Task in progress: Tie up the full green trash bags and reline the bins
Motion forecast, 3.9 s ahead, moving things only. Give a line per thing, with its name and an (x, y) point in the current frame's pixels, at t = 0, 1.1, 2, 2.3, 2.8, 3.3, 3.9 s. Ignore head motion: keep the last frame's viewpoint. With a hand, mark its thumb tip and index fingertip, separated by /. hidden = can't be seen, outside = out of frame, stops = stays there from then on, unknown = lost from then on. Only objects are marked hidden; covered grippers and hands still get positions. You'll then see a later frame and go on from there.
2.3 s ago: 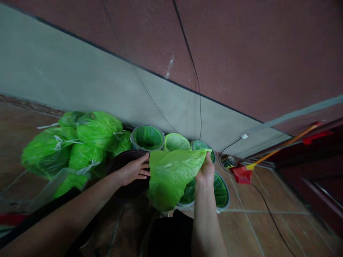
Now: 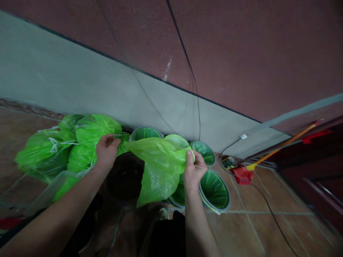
empty green trash bag: (160, 166) (180, 168) (170, 153) (173, 153) (158, 162) (165, 163) (166, 160)
right hand: (190, 152)/(189, 152) (144, 163)/(147, 150) (153, 167)/(147, 162) (157, 163)/(153, 159) (159, 163)/(157, 157) (133, 176)/(144, 163) (150, 171)/(147, 170)

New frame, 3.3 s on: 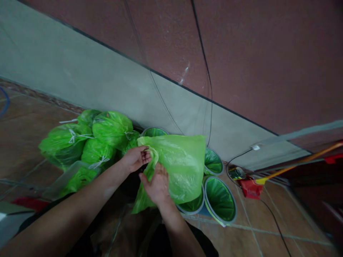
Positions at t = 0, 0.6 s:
left hand: (149, 149)/(148, 149) (141, 145)/(143, 144)
right hand: (143, 174)/(154, 163) (159, 171)/(156, 170)

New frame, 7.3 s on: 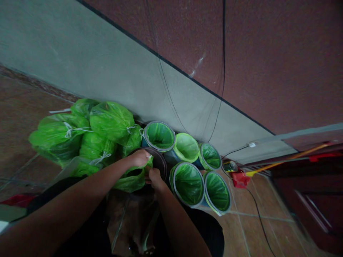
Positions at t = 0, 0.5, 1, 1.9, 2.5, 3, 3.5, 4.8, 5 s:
empty green trash bag: (133, 178) (144, 174) (141, 173) (142, 172) (150, 175) (153, 176) (155, 178) stops

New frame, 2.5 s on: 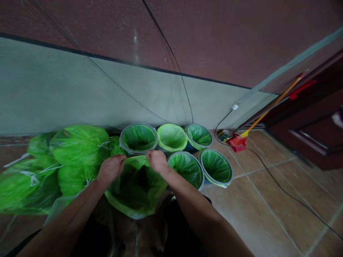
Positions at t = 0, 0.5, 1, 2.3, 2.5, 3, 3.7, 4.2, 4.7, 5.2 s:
empty green trash bag: (136, 186) (140, 185) (142, 187) (142, 187) (142, 186) (140, 176) (132, 185) (135, 187) (136, 185) (136, 189)
left hand: (125, 160)/(125, 163) (123, 158)/(124, 161) (127, 162)/(127, 164) (134, 165)/(134, 166) (132, 165)/(133, 166) (118, 164)/(119, 167) (121, 163)/(122, 165) (131, 165)/(130, 168) (120, 163)/(120, 165) (130, 163)/(130, 165)
right hand: (148, 156)/(148, 159) (148, 167)/(150, 154) (143, 159)/(144, 162) (139, 165)/(138, 162) (141, 162)/(140, 165) (148, 157)/(147, 159) (148, 171)/(149, 155) (146, 163)/(146, 166) unknown

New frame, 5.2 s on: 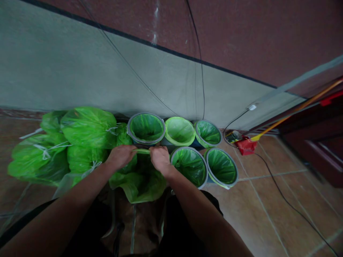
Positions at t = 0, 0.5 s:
left hand: (137, 151)/(136, 153) (127, 149)/(125, 152)
right hand: (153, 153)/(151, 155) (152, 161)/(154, 149)

